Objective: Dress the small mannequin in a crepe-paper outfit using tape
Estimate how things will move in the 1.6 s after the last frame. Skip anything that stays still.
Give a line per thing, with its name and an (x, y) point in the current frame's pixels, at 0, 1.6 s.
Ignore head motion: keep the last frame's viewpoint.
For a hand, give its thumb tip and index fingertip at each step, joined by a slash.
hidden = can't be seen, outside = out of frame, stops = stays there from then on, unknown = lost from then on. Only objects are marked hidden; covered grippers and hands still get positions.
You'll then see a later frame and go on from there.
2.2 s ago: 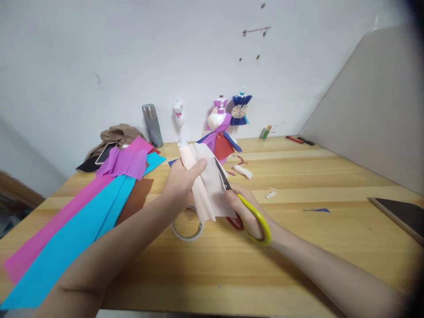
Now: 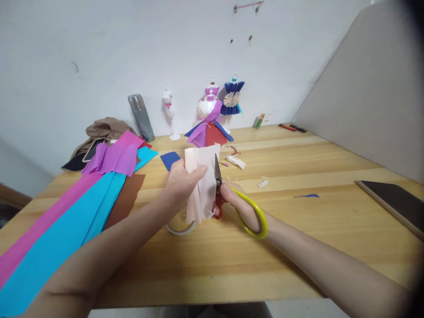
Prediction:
pale pink crepe paper: (201, 183) (209, 191)
right hand: (220, 184)/(217, 205) (222, 181)/(224, 199)

